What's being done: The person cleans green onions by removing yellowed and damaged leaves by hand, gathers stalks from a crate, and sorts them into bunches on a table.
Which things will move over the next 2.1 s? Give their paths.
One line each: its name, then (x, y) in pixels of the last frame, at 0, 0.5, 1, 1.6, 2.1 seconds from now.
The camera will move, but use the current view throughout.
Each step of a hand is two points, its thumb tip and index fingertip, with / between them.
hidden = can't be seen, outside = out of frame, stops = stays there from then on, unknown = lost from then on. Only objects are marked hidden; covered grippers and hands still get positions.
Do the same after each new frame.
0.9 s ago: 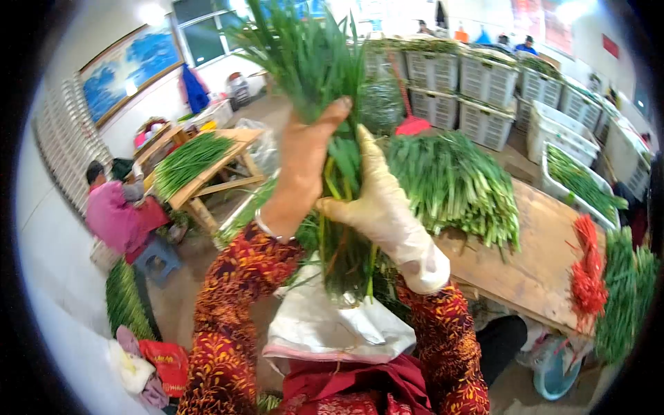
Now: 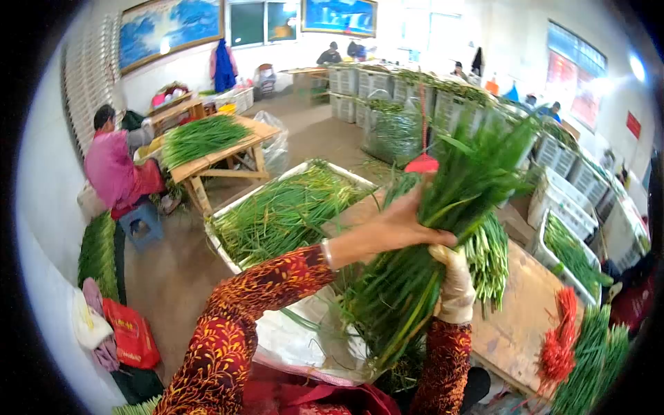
bunch of green onions: (431, 244) (382, 259) (285, 278) (280, 283) (262, 281)
left hand: (453, 243)/(438, 174) (398, 226)/(409, 199) (250, 215)/(253, 214) (237, 239)/(240, 231) (205, 229)/(207, 222)
right hand: (438, 249)/(434, 231) (423, 232)/(406, 226) (359, 323)/(359, 322) (393, 313)/(382, 321) (347, 280)/(349, 259)

